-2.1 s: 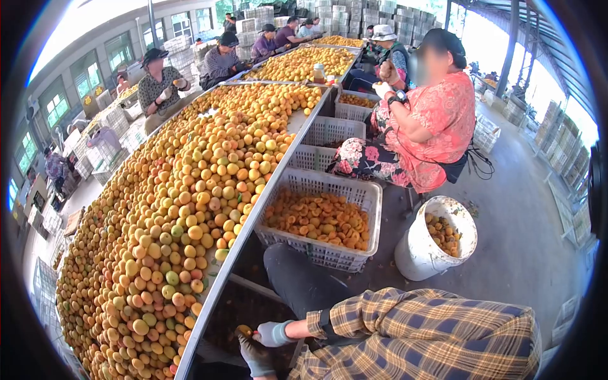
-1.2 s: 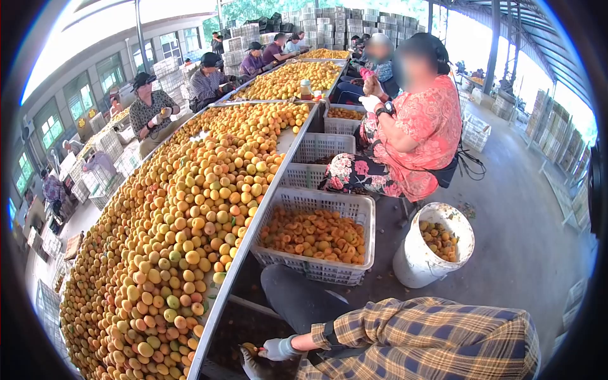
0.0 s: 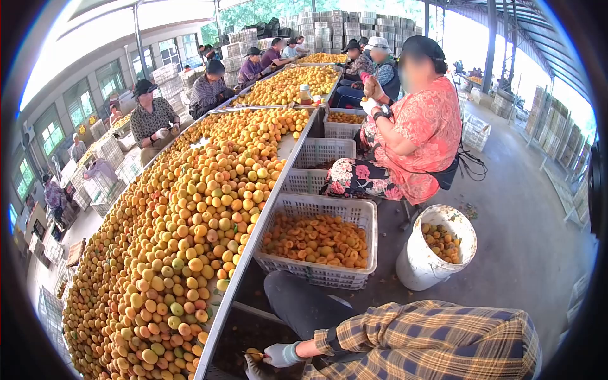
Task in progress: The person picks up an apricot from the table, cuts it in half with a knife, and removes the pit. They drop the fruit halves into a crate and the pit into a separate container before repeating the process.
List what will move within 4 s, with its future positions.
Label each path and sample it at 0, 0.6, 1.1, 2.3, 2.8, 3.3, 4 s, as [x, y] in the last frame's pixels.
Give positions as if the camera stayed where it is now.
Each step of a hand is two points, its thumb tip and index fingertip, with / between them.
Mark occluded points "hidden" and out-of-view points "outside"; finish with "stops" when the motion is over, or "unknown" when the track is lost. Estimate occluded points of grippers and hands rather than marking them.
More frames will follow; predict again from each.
curved knife with red handle: [258, 355] [259, 357] [261, 356] [248, 353] [246, 319] [205, 365] [235, 344]
yellow-orange apricot: [254, 354] [253, 355] [255, 355] [255, 357] [246, 362] [243, 370] [260, 364]
left hand: [273, 356]/[260, 356] [268, 357]/[261, 355] [248, 354]/[257, 348] [247, 360]/[258, 352] [235, 366]/[241, 354] [233, 366]/[239, 359] [245, 362]/[257, 355]
right hand: [262, 361]/[268, 361] [265, 360]/[270, 356] [259, 360]/[269, 363] [253, 361]/[250, 352] [242, 318]/[237, 328] [208, 376]/[205, 375] [224, 356]/[230, 358]

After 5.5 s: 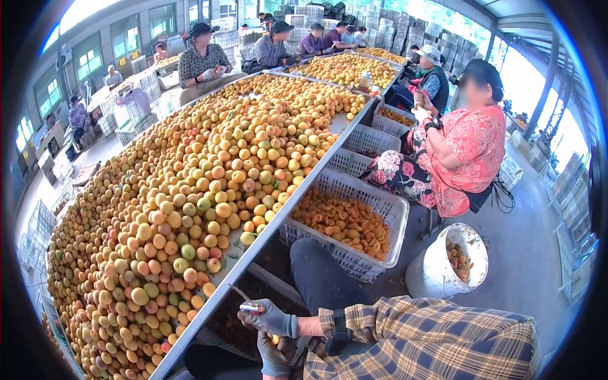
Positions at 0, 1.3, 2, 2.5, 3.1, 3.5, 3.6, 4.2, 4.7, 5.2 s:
curved knife with red handle: [251, 304] [260, 302] [247, 334] [262, 291] [256, 309] [262, 301] [260, 304] [251, 333] [262, 288] [256, 292]
yellow-orange apricot: [275, 337] [275, 335] [274, 333] [274, 332] [269, 331] [265, 331] [266, 331] [270, 333] [274, 334] [241, 343]
left hand: [262, 325]/[275, 323] [277, 330]/[273, 320] [265, 329]/[264, 324] [253, 322]/[273, 316] [253, 321]/[264, 317] [243, 326]/[262, 323] [244, 327]/[259, 318] [242, 328]/[259, 325] [247, 325]/[261, 315] [224, 340]/[233, 330]
right hand: [240, 317]/[238, 318] [245, 314]/[248, 317] [241, 343]/[242, 340] [249, 299]/[254, 309] [242, 319]/[241, 320] [243, 309]/[248, 315] [242, 311]/[246, 317] [239, 339]/[239, 338] [250, 286]/[253, 299] [250, 298]/[247, 299]

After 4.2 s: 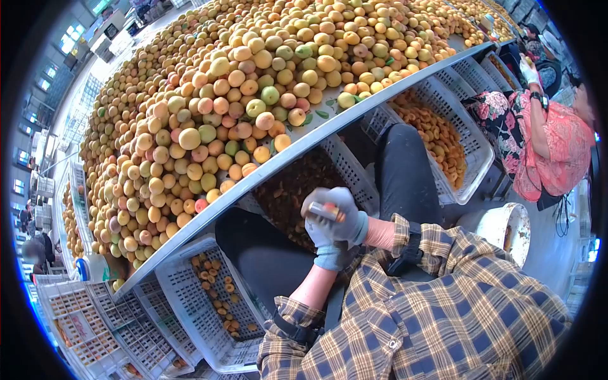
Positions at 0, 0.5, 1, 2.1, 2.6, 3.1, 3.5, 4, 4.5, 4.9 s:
curved knife with red handle: [325, 210] [353, 159] [348, 161] hidden [336, 222] [349, 175] [343, 187] [351, 198] [344, 192] [339, 191]
yellow-orange apricot: [332, 217] [334, 220] [301, 219] hidden hidden hidden hidden hidden hidden hidden
orange apricot: hidden hidden hidden hidden hidden [303, 167] [314, 186] [327, 192] [339, 173] [333, 172]
left hand: [308, 201]/[328, 203] [308, 200]/[330, 193] [283, 211]/[297, 201] [233, 153]/[230, 148] [272, 129]/[261, 112] [302, 172]/[299, 155] [317, 191]/[313, 168] [332, 201]/[327, 184] [328, 173]/[344, 174] [327, 173]/[342, 173]
right hand: [306, 213]/[308, 212] [338, 152]/[337, 169] [339, 165]/[332, 166] [338, 255]/[333, 247] [337, 227]/[336, 222] [355, 188]/[353, 190] [349, 200]/[347, 209] [351, 210]/[353, 211] [341, 201]/[343, 201] [337, 201]/[337, 202]

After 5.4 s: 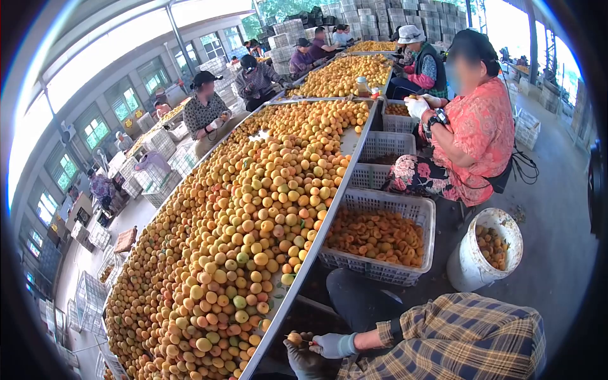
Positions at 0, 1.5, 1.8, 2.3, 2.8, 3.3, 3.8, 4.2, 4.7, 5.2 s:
orange apricot: [295, 338] [297, 340] [300, 341] [309, 340] [310, 341] [312, 341] [315, 341] [300, 343] stops
left hand: [285, 342]/[299, 334] [297, 342]/[299, 336] [293, 342]/[302, 336] [302, 343]/[310, 337] [303, 344]/[311, 339] [306, 343]/[321, 335] [308, 345]/[321, 341] [297, 349]/[297, 338] stops
right hand: [307, 348]/[312, 347] [309, 349]/[310, 349] [315, 347]/[321, 344] [319, 346]/[325, 344] [317, 347]/[326, 350] [317, 347]/[310, 334] [313, 346]/[309, 336] [317, 345]/[322, 341] [319, 354]/[326, 350] [314, 352]/[321, 354]

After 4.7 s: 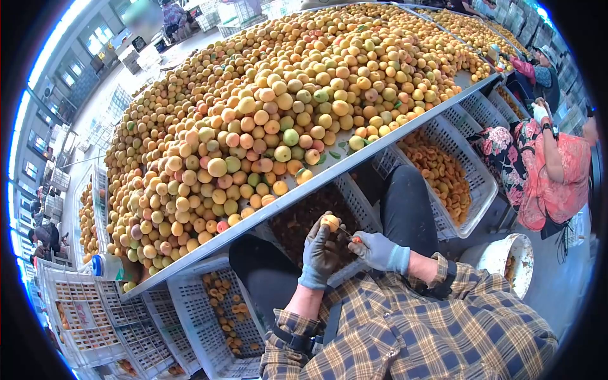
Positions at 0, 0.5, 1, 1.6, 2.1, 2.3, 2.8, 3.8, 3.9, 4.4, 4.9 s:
curved knife with red handle: [351, 237] [343, 230] [342, 229] [342, 216] [348, 225] [363, 204] [387, 200] [379, 179] [377, 177] [339, 213] [331, 244]
orange apricot: [330, 223] [329, 223] [333, 224] [345, 226] [336, 232] [335, 232] [363, 245] [354, 239] [345, 240] [327, 243] hidden
left hand: [324, 226]/[330, 214] [326, 225]/[328, 217] [327, 223]/[339, 221] [333, 227]/[351, 222] [321, 224]/[335, 217] [318, 225]/[336, 217] [354, 234]/[371, 231] [346, 229]/[356, 226] [339, 225]/[349, 223] [318, 234]/[331, 233] [207, 205]/[195, 188]
right hand: [349, 245]/[354, 245] [341, 240]/[344, 248] [339, 237]/[343, 237] [342, 237]/[343, 216] [342, 231]/[334, 223] [354, 208]/[347, 207] [366, 202]/[362, 207] [368, 178]/[363, 189] [366, 176]/[361, 187] [340, 222]/[341, 214] [341, 253]/[340, 246]

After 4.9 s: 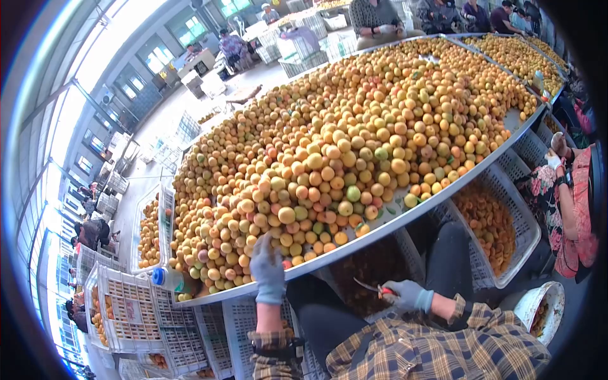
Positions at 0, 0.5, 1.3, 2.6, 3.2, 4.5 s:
curved knife with red handle: [377, 290] [392, 279] [395, 272] [382, 279] [386, 278] [391, 278]
yellow-green apricot: hidden [299, 228] [374, 271] [380, 281] [371, 275] [367, 275]
left hand: [278, 249]/[269, 235] [305, 232]/[296, 218] [374, 280]/[372, 260] [378, 279]/[383, 276] [363, 276]/[371, 269] [358, 276]/[367, 271]
right hand: [384, 298]/[384, 291] [392, 291]/[392, 287] [394, 282]/[392, 287] [387, 283]/[394, 278] [387, 287]/[391, 287] [393, 287]/[398, 286]

